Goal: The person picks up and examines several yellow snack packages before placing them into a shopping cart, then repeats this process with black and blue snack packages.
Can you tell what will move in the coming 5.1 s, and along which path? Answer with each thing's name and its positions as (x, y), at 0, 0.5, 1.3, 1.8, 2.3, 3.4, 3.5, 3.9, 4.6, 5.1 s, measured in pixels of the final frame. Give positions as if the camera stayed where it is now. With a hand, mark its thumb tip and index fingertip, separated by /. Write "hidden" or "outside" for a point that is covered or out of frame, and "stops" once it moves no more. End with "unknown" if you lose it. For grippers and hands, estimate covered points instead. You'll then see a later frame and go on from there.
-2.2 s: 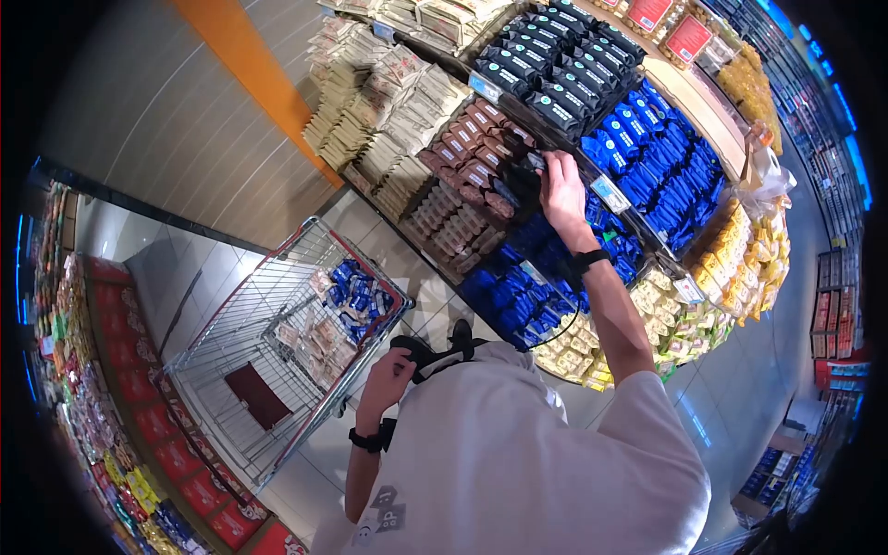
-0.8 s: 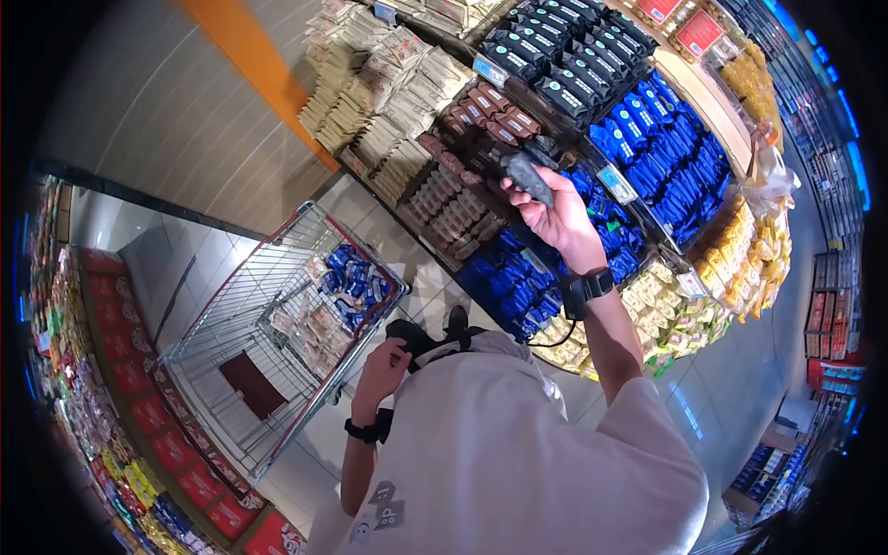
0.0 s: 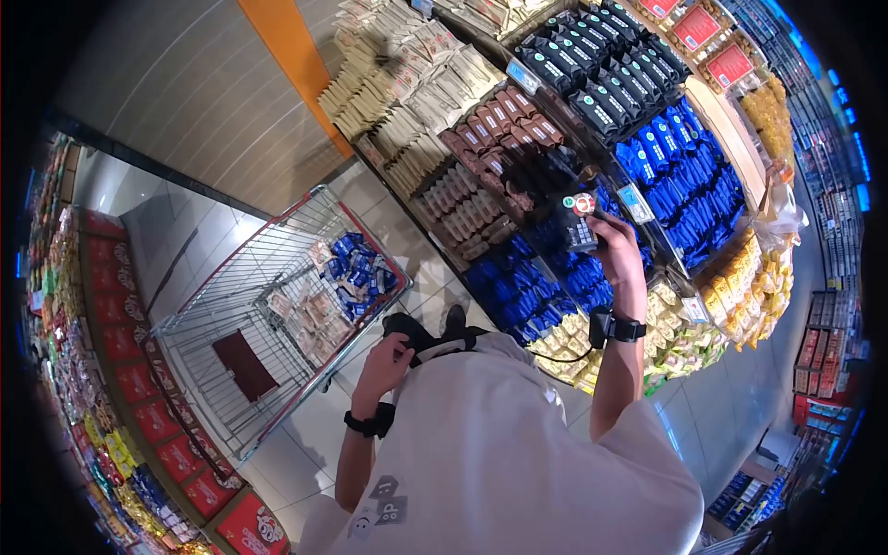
black snack packet: (579, 222) (567, 257) (560, 244) (564, 152) (561, 153) (557, 154) hidden hidden hidden hidden
left hand: (413, 353)/(406, 340) (417, 350)/(412, 336) (411, 351)/(406, 337) (406, 355)/(400, 341) (399, 365)/(392, 354) (397, 362)/(390, 349) (392, 361)/(385, 348) (342, 334)/(338, 329) (348, 311)/(347, 300) (373, 315)/(371, 295)
right hand: (594, 217)/(585, 211) (578, 267)/(577, 247) (565, 247)/(578, 225) (571, 158)/(572, 140) (570, 160)/(575, 146) (563, 172)/(572, 142) (566, 174)/(577, 144) (513, 273)/(524, 240) (487, 418)/(487, 417) (461, 469)/(463, 466)

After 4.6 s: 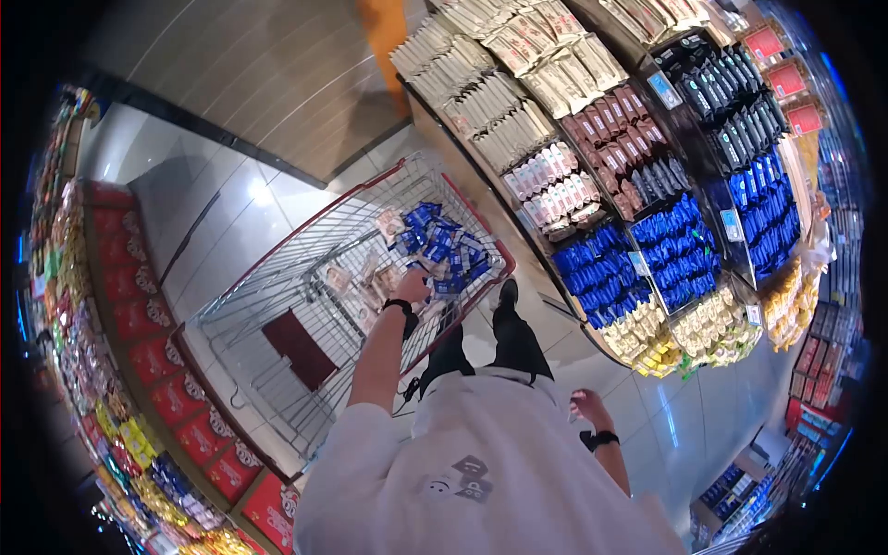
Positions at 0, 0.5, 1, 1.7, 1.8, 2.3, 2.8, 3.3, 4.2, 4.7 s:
blue snack packet: hidden hidden (446, 275) (504, 331) (513, 334) (598, 338) (672, 327) (715, 338) (762, 276) (761, 277)
blue snack packet: hidden hidden (442, 277) (482, 330) (491, 336) (579, 341) (660, 343) (675, 317) (626, 306) (630, 307)
left hand: (429, 289)/(427, 277) (452, 293)/(450, 272) (449, 298)/(443, 284) (488, 332)/(495, 296) (506, 339)/(514, 302) (596, 321)/(600, 320) (661, 339)/(670, 313) (674, 334)/(679, 310) (633, 315)/(628, 299) (636, 315)/(631, 299)
right hand: (571, 399)/(570, 397) (544, 448)/(543, 444) (561, 416)/(560, 413) (514, 368)/(526, 322) (516, 366)/(531, 319) (601, 352)/(616, 334) (672, 346)/(682, 330) (715, 350)/(719, 339) (765, 287)/(768, 277) (760, 290)/(765, 277)

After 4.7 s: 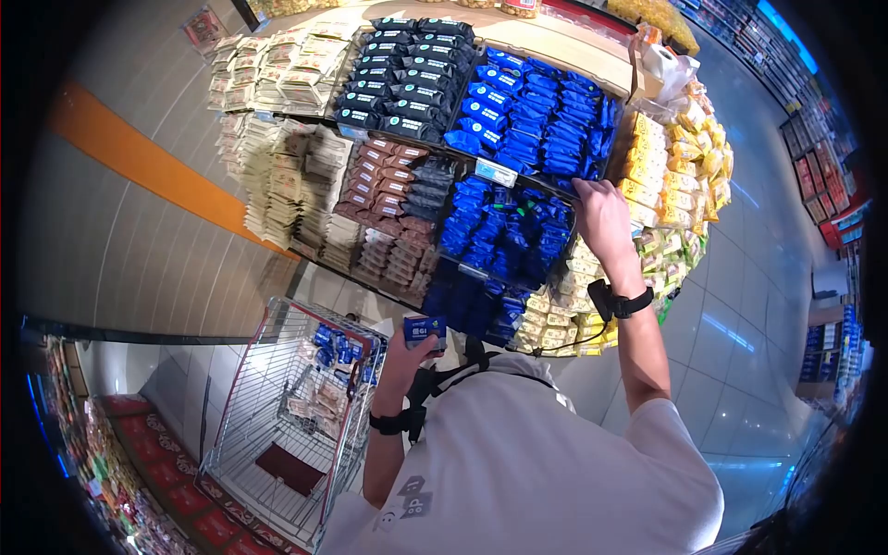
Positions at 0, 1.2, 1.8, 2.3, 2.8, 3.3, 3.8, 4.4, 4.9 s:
blue snack packet: (425, 332) (502, 294) (603, 176) (578, 177) (576, 178) hidden hidden hidden hidden
left hand: (432, 336)/(427, 323) (504, 312)/(495, 285) (480, 333)/(479, 315) (430, 352)/(425, 342) (432, 346)/(428, 335) (367, 369)/(364, 364) (319, 418)/(319, 419) (351, 364)/(347, 366) (361, 355)/(357, 334)
right hand: (582, 201)/(577, 182) (514, 305)/(509, 288) (617, 191)/(620, 175) (591, 180)/(587, 168) (596, 188)/(584, 166) (595, 300)/(587, 288) (484, 382)/(491, 376) (492, 449)/(490, 448) (492, 509)/(499, 507)

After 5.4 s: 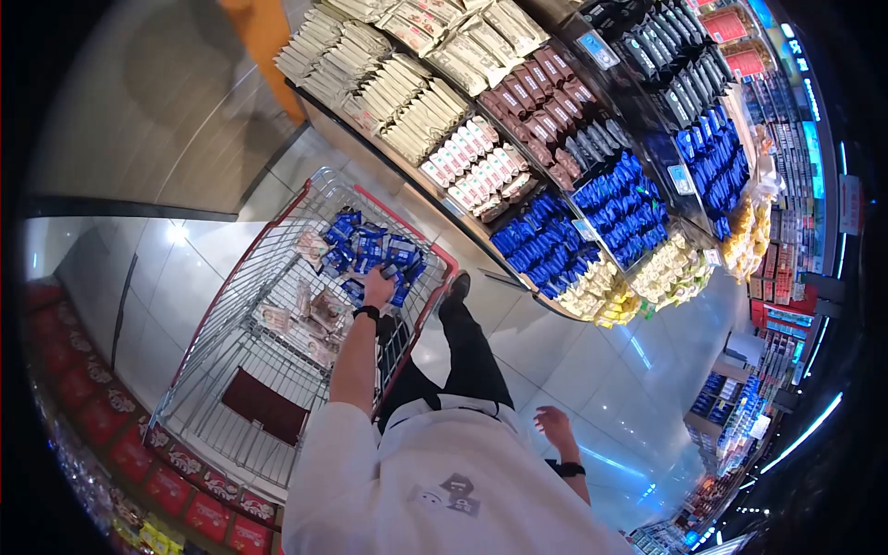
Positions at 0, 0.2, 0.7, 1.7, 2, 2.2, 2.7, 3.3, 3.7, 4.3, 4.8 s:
blue snack packet: (387, 273) (377, 276) (361, 329) (634, 295) (756, 266) (770, 250) (740, 225) (740, 226) hidden hidden hidden
left hand: (396, 279)/(384, 267) (387, 285)/(376, 269) (358, 340)/(360, 327) (580, 326)/(579, 318) (574, 318)/(567, 308) (567, 307)/(561, 297) (561, 303)/(557, 295) (529, 304)/(523, 296) (379, 315)/(366, 320) (394, 273)/(393, 269) (404, 259)/(403, 248)
right hand: (541, 416)/(536, 411) (545, 391)/(543, 384) (458, 368)/(454, 341) (635, 304)/(635, 295) (749, 274)/(752, 268) (764, 257)/(769, 249) (740, 233)/(741, 220) (743, 245)/(749, 223) (732, 294)/(727, 280) (550, 374)/(545, 369) (549, 424)/(554, 418)

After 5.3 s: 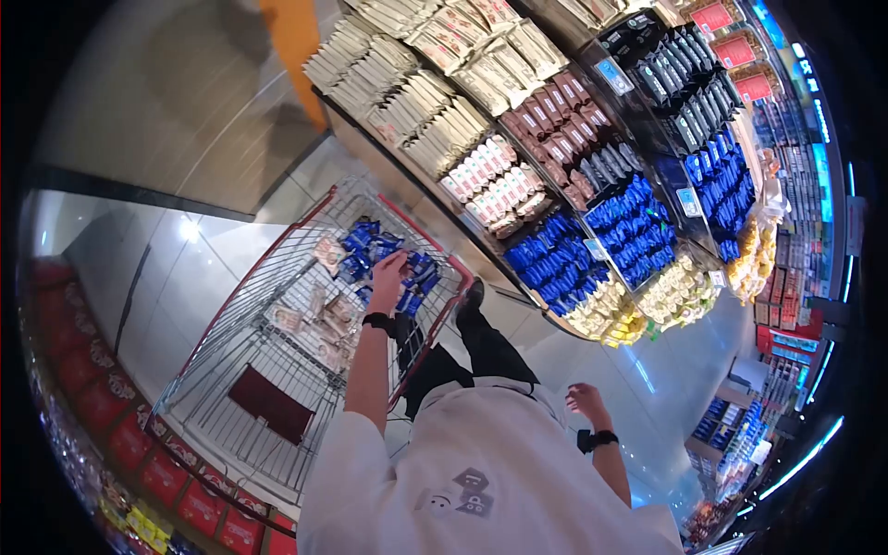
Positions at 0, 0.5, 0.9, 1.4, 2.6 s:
blue snack packet: (404, 266) (401, 327) (554, 371) (624, 335) (740, 249)
left hand: (403, 255)/(407, 252) (398, 340)/(376, 358) (535, 369)/(525, 361) (616, 325)/(611, 304) (573, 318)/(570, 313)
right hand: (570, 392)/(566, 390) (535, 313)/(531, 300) (579, 379)/(567, 355) (637, 342)/(631, 329) (747, 252)/(747, 247)

